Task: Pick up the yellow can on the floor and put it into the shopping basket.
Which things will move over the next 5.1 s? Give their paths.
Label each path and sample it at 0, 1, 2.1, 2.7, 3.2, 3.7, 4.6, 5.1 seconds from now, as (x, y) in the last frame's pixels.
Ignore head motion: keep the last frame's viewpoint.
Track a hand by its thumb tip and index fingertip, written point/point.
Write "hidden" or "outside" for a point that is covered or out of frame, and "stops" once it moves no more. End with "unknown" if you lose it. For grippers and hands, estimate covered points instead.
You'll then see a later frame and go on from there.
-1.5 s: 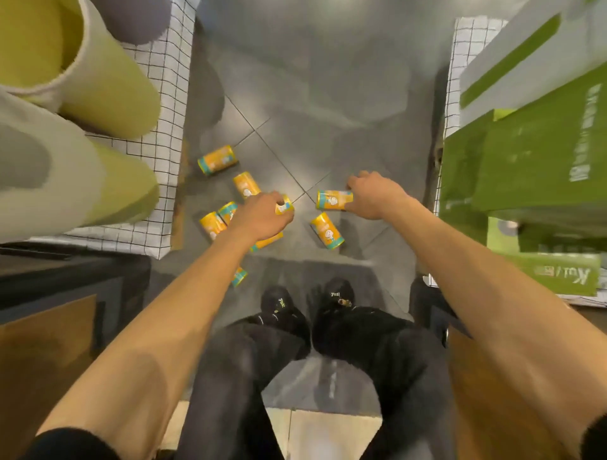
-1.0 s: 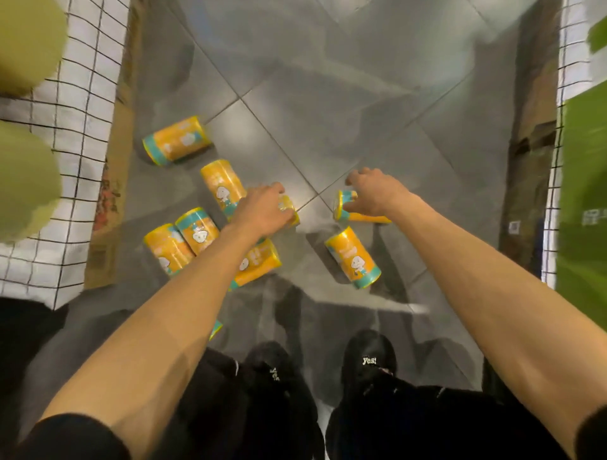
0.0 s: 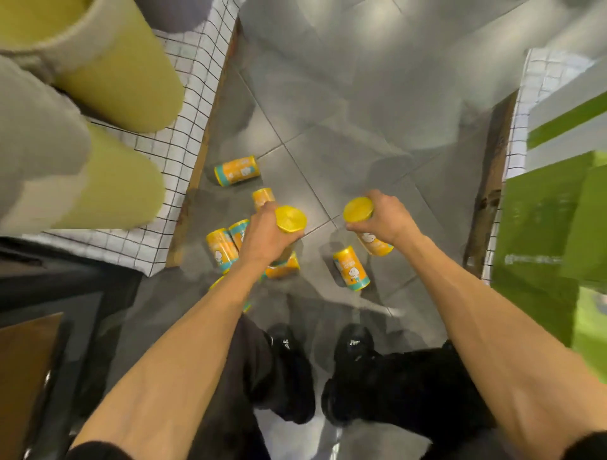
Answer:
yellow can with teal band: (287, 229) hidden hidden hidden hidden outside outside outside
yellow can with teal band: (367, 226) hidden hidden hidden hidden outside outside outside

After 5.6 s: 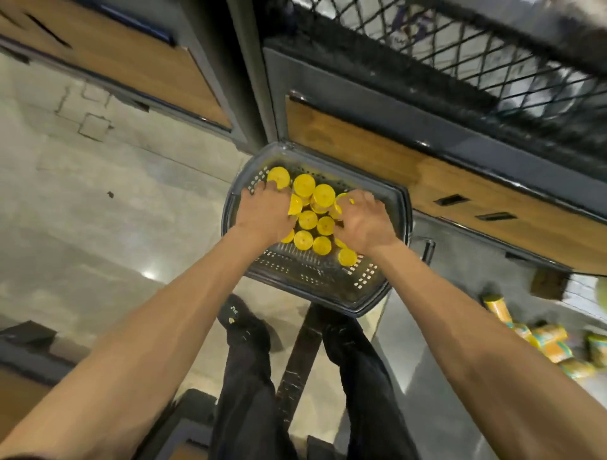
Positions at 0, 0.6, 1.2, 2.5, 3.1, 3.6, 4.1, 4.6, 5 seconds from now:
yellow can with teal band: (530, 376) (530, 376) (530, 376) (530, 376) (530, 376) (530, 376) (532, 376) (533, 389) outside
yellow can with teal band: hidden (530, 436) (530, 436) (530, 436) (530, 436) (530, 436) (520, 429) (530, 435) outside
left hand: (289, 215)/(280, 193) (460, 268)/(454, 217) outside outside outside (577, 419)/(579, 409) (533, 397)/(542, 386) (536, 405)/(548, 391) outside
right hand: (334, 226)/(342, 204) (528, 302)/(555, 269) outside outside outside (574, 455)/(571, 457) (534, 421)/(537, 431) (540, 427)/(540, 437) outside

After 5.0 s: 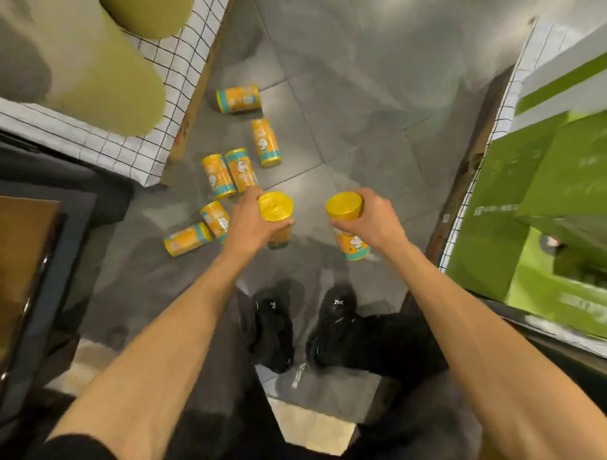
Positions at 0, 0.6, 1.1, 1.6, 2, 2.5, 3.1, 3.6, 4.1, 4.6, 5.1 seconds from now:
yellow can with teal band: (277, 217) hidden hidden hidden hidden hidden outside outside outside outside outside
yellow can with teal band: (348, 225) hidden hidden hidden hidden hidden outside outside outside outside outside

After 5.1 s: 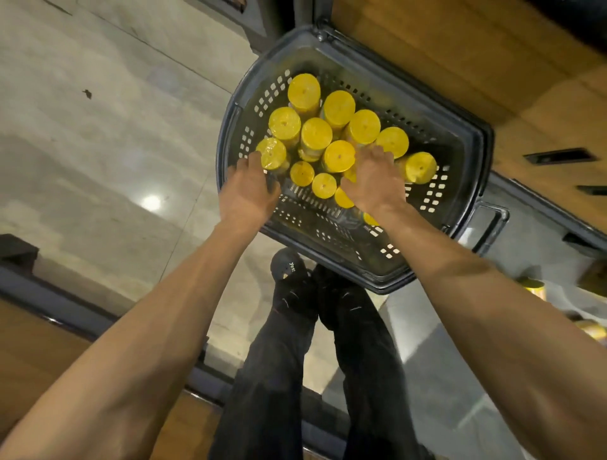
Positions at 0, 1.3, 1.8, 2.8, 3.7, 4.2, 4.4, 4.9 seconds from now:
yellow can with teal band: (531, 301) (531, 301) (531, 301) (531, 301) (531, 301) (531, 301) (530, 306) (519, 294)
yellow can with teal band: (551, 335) (551, 335) (551, 335) (551, 335) (551, 335) (551, 335) (543, 331) (536, 326)

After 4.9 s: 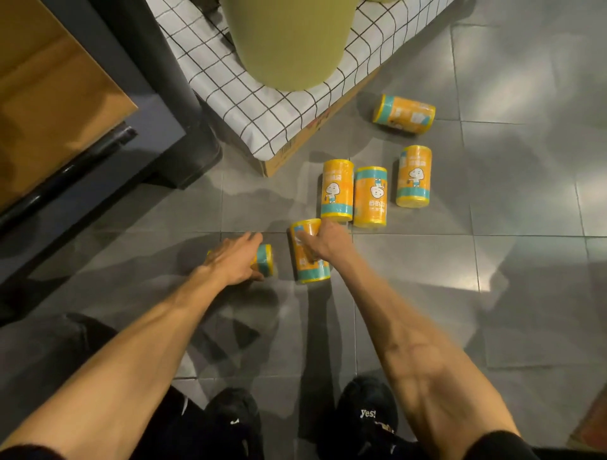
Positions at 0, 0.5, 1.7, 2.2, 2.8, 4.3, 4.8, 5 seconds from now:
yellow can with teal band: (256, 260) (250, 267) hidden hidden hidden outside outside outside
yellow can with teal band: (309, 251) (314, 260) hidden hidden hidden outside outside outside
left hand: (265, 279)/(259, 244) (253, 295)/(235, 252) unknown
right hand: (297, 232)/(318, 232) (300, 242)/(318, 245) unknown

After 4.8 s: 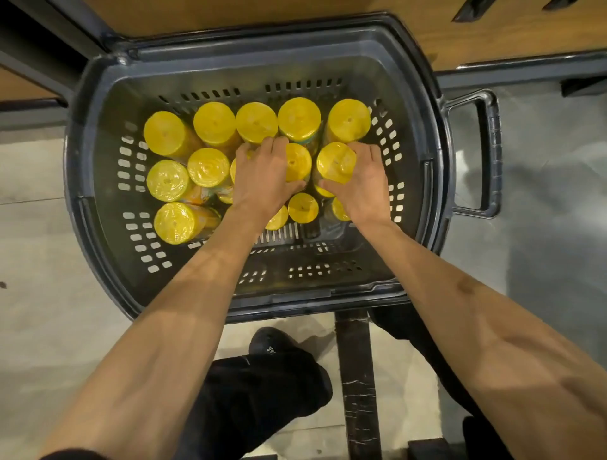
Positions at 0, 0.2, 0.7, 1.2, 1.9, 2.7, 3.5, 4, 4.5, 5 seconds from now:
yellow can with teal band: (295, 164) (296, 164) (306, 169) (306, 169) (306, 169) hidden hidden hidden hidden hidden
yellow can with teal band: (335, 166) (334, 167) (353, 161) (353, 161) hidden hidden hidden hidden hidden hidden
left hand: (304, 182)/(284, 141) (302, 183)/(283, 138) (289, 146)/(270, 105) unknown
right hand: (321, 183)/(348, 150) (317, 190)/(348, 151) (405, 135)/(419, 97) unknown

